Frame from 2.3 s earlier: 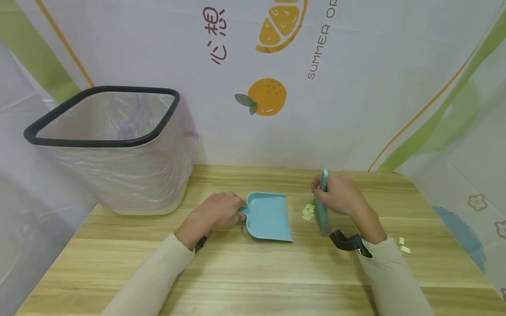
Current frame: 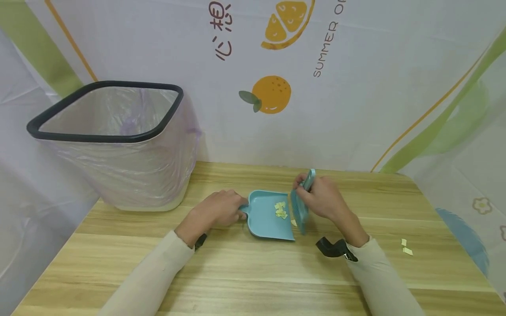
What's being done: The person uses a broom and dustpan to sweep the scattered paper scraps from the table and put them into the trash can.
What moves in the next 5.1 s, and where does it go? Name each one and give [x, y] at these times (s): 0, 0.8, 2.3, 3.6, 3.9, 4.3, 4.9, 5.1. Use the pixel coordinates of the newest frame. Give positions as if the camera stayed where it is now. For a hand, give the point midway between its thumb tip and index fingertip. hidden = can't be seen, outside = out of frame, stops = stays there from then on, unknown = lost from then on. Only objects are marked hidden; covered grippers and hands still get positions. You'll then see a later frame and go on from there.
light blue hand broom: [300, 204] [298, 198] [293, 203] [308, 198] [310, 200] [310, 204] stops
larger pile of yellow paper scraps: [281, 210] [281, 210] [281, 210] [270, 211] [269, 209] [268, 206] stops
right hand: [293, 188] [294, 184] [285, 189] [306, 181] [306, 183] [304, 186] stops

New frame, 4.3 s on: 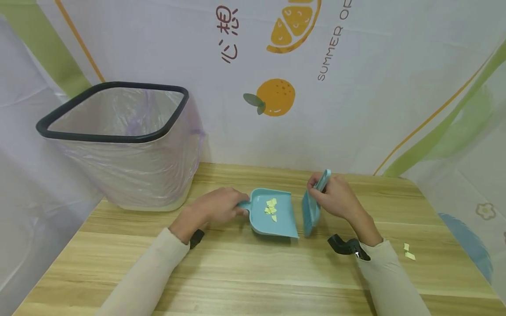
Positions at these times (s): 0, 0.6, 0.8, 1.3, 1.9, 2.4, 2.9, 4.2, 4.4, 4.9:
light blue dustpan: [272, 213] [275, 213] [274, 210] [273, 196] [273, 177] [267, 159] [236, 135] [111, 103] [106, 95] [116, 95]
larger pile of yellow paper scraps: [271, 208] [275, 208] [274, 206] [273, 192] [273, 174] [268, 155] [239, 131] [114, 101] [106, 90] hidden
left hand: [242, 213] [243, 213] [242, 211] [241, 197] [237, 179] [229, 161] [198, 136] [61, 104] [53, 102] [55, 86]

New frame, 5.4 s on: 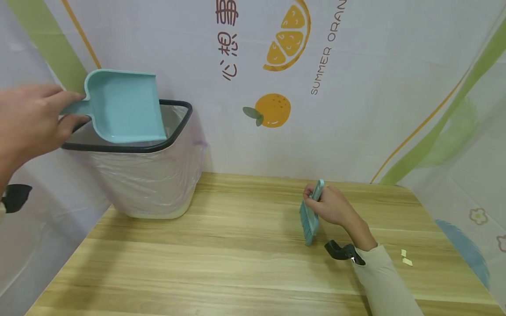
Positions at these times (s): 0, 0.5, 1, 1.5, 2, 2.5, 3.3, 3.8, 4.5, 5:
light blue dustpan: [124, 107] [125, 104] [153, 106] [209, 118] [257, 149] [275, 185] [274, 215] [274, 223] [273, 227] [273, 227]
left hand: [73, 106] [74, 119] [104, 118] [163, 133] [215, 157] [238, 187] [245, 213] [245, 221] [245, 224] [245, 225]

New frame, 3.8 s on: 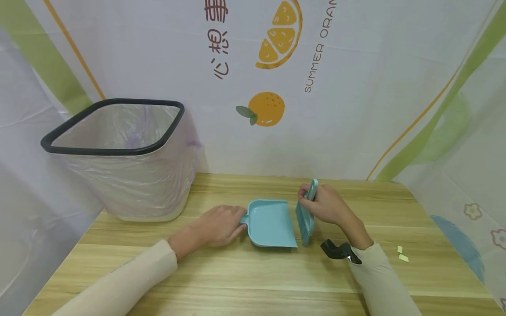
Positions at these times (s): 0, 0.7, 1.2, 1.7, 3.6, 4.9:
light blue hand broom: [306, 215] [306, 215] [306, 216] [304, 216] hidden [332, 213]

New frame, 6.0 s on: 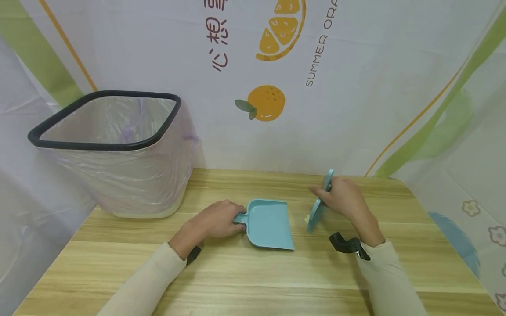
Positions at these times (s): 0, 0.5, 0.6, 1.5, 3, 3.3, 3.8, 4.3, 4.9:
light blue hand broom: [319, 204] [334, 201] [334, 201] [326, 211] [304, 212] [313, 212] [309, 211] [312, 199] [308, 209]
small cluster of yellow paper scraps: [308, 219] [310, 217] [310, 217] [310, 217] [301, 222] [300, 222] [298, 220] stops
right hand: [317, 194] [330, 188] [330, 189] [312, 196] [289, 203] [297, 201] [304, 197] [301, 187] [294, 206]

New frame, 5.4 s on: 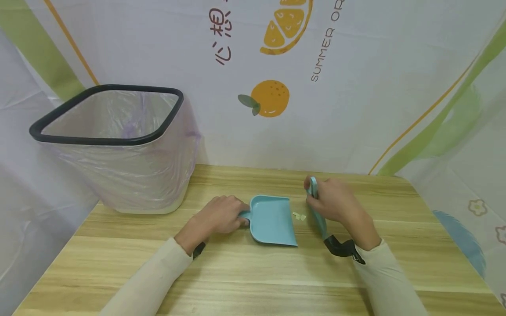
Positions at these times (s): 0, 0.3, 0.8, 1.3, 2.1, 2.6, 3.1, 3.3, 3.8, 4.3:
light blue hand broom: [317, 211] [309, 210] [299, 209] [292, 204] [293, 200] [306, 209] [292, 209] [296, 209] [281, 212] [303, 203]
small cluster of yellow paper scraps: [299, 216] [297, 216] [293, 217] [278, 215] [275, 215] [275, 215] [275, 219] [275, 219] [269, 221] [268, 221]
right hand: [304, 193] [295, 194] [287, 195] [286, 190] [288, 189] [296, 191] [286, 192] [288, 192] [274, 193] [299, 181]

